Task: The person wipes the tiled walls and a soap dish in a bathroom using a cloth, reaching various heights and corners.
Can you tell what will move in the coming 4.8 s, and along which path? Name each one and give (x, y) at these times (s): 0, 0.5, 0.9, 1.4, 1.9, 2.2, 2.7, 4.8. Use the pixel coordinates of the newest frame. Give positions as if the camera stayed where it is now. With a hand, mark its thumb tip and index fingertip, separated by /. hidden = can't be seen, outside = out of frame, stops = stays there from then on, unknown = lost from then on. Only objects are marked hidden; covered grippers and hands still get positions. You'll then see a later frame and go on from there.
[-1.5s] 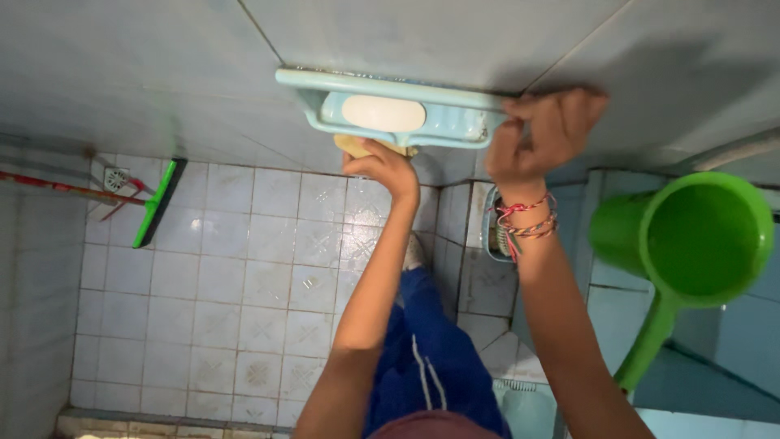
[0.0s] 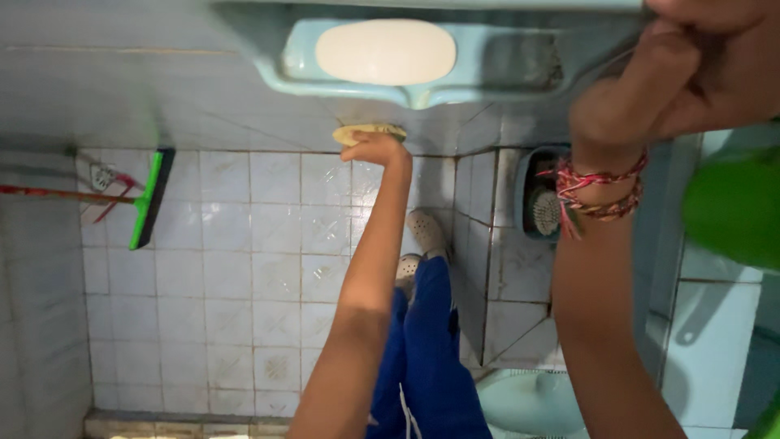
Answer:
yellow cloth: (369, 133) (411, 118) (426, 135) (408, 140) (360, 124) (370, 135) (415, 129) (393, 131)
left hand: (353, 131)/(355, 138) (397, 116)/(389, 126) (415, 134)/(415, 140) (393, 133)/(399, 129) (359, 112)/(346, 121) (353, 116)/(347, 120) (397, 125)/(402, 122) (379, 124)/(388, 119)
right hand: (689, 46)/(657, 12) (672, 39)/(658, 6) (667, 41)/(671, 14) (661, 45)/(676, 18) (672, 48)/(691, 23) (667, 55)/(690, 29) (679, 65)/(704, 44) outside

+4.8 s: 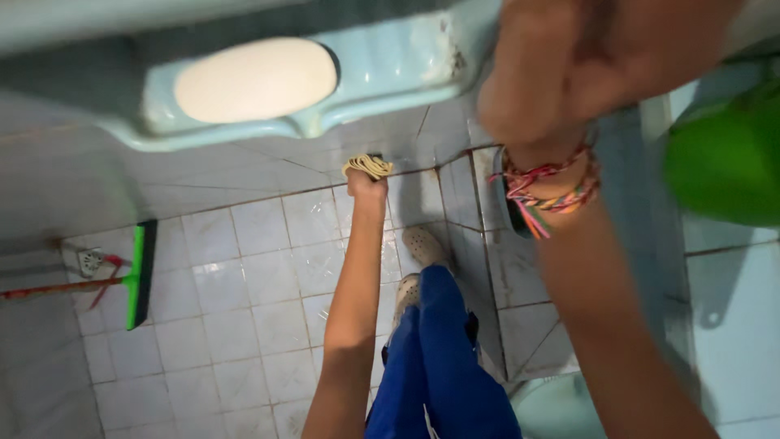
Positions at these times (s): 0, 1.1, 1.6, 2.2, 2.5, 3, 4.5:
yellow cloth: (367, 166) (344, 123) (177, 227) hidden hidden hidden hidden
left hand: (350, 163)/(358, 155) (308, 93)/(323, 73) (134, 239)/(157, 229) unknown

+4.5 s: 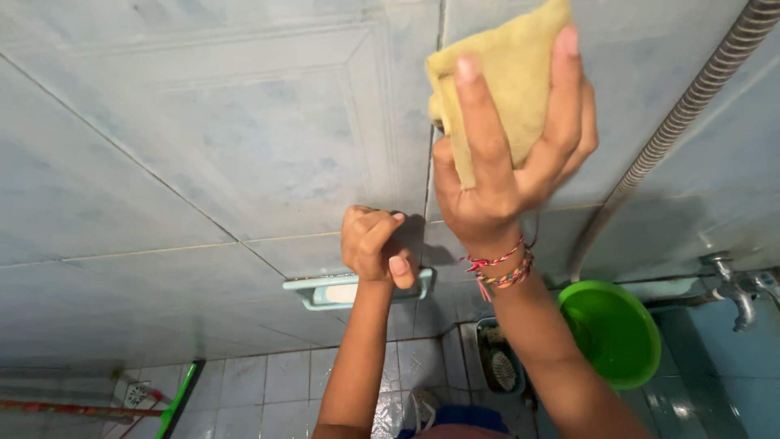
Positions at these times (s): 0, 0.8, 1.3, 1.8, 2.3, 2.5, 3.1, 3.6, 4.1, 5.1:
yellow cloth: (500, 91) (564, 65) (550, 187) (637, 98) (587, 165) (618, 94) (477, 218) (492, 135) (507, 245) (555, 271)
left hand: (398, 249)/(394, 216) (398, 241)/(394, 215) (395, 236)/(389, 214) (393, 231)/(388, 212) (391, 231)/(387, 211) (400, 231)/(396, 210) (385, 244)/(387, 217) (383, 254)/(388, 229) (368, 272)/(373, 245) (427, 253)/(399, 222)
right hand: (455, 129)/(472, 83) (508, 92)/(549, 42) (514, 198)/(540, 173) (581, 129)/(628, 80) (555, 179)/(585, 151) (572, 98)/(629, 57) (444, 218)/(449, 215) (453, 152)/(460, 122) (479, 244)/(483, 247) (548, 269)/(575, 266)

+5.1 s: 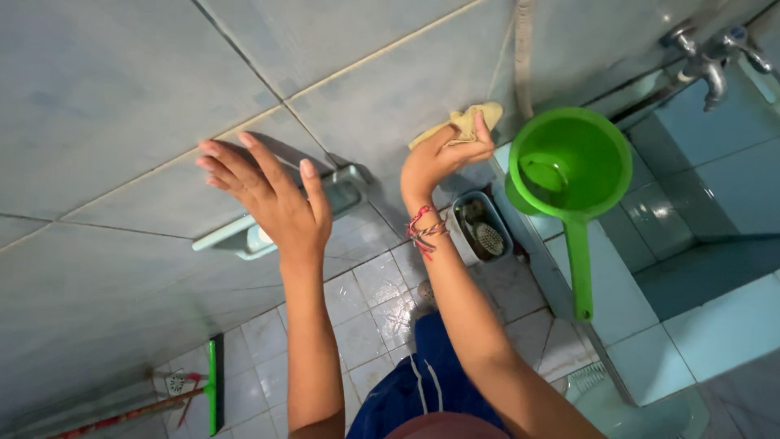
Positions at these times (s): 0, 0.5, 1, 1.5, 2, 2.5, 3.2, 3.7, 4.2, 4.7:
yellow cloth: (461, 126) (389, 103) (422, 178) (396, 154) (433, 176) (457, 91) (470, 166) (461, 109) (465, 162) (453, 149)
left hand: (304, 160)/(243, 136) (305, 183)/(244, 156) (309, 184)/(258, 163) (311, 183)/(261, 164) (338, 194)/(310, 156) (348, 186)/(325, 150) (342, 185)/(316, 145) (349, 184)/(322, 144) (358, 210)/(334, 171) (376, 243)/(368, 227)
right hand: (453, 127)/(478, 111) (374, 125)/(404, 98) (413, 178)/(436, 167) (389, 161)/(420, 145) (428, 175)/(453, 170) (430, 112)/(476, 76) (465, 163)/(489, 149) (442, 123)/(473, 100) (459, 162)/(479, 155) (448, 153)/(471, 140)

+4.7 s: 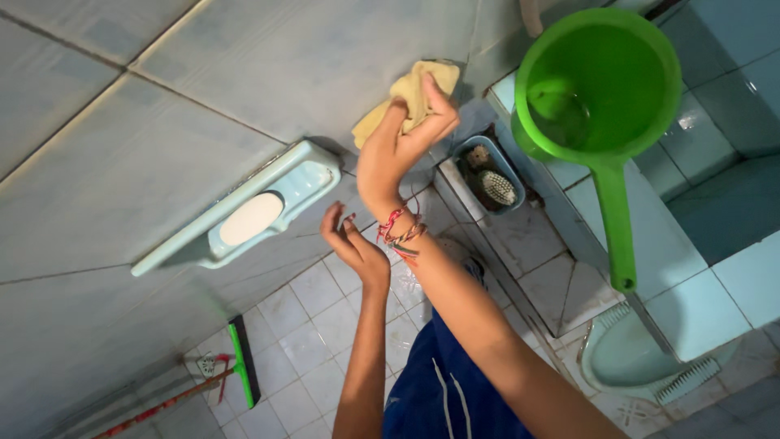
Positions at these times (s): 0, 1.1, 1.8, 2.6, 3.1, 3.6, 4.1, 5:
yellow cloth: (408, 100) (405, 142) (418, 152) (368, 173) (419, 167) (406, 150) (435, 147) (406, 154)
left hand: (347, 223)/(335, 208) (342, 230)/(309, 213) (332, 233)/(297, 216) (303, 246)/(288, 228) (320, 229)/(285, 220) (328, 214)/(290, 203) (328, 212)/(291, 204) (336, 214)/(306, 205)
right hand: (404, 106)/(428, 84) (406, 142)/(426, 131) (414, 152)/(432, 146) (350, 184)/(373, 169) (418, 158)/(431, 153) (411, 143)/(428, 137) (448, 140)/(454, 146) (396, 162)/(414, 151)

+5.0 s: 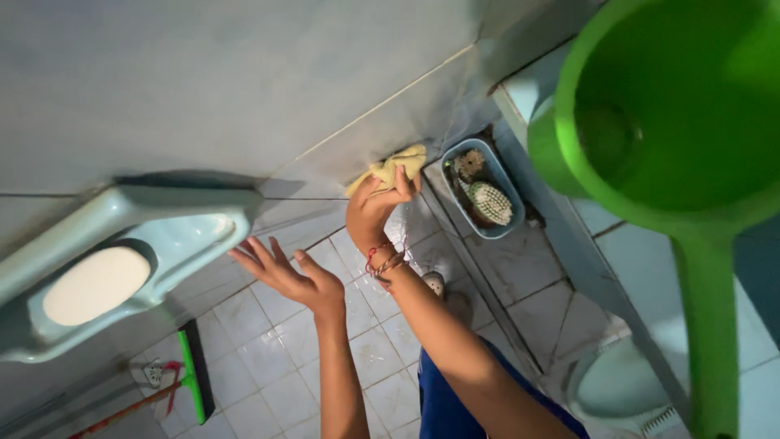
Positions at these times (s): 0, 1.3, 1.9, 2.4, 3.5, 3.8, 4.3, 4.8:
yellow cloth: (390, 168) (422, 114) outside outside hidden hidden hidden hidden
left hand: (290, 252)/(247, 240) (316, 262)/(286, 231) (49, 286)/outside unknown
right hand: (377, 177)/(400, 167) (412, 116)/(451, 96) outside outside unknown

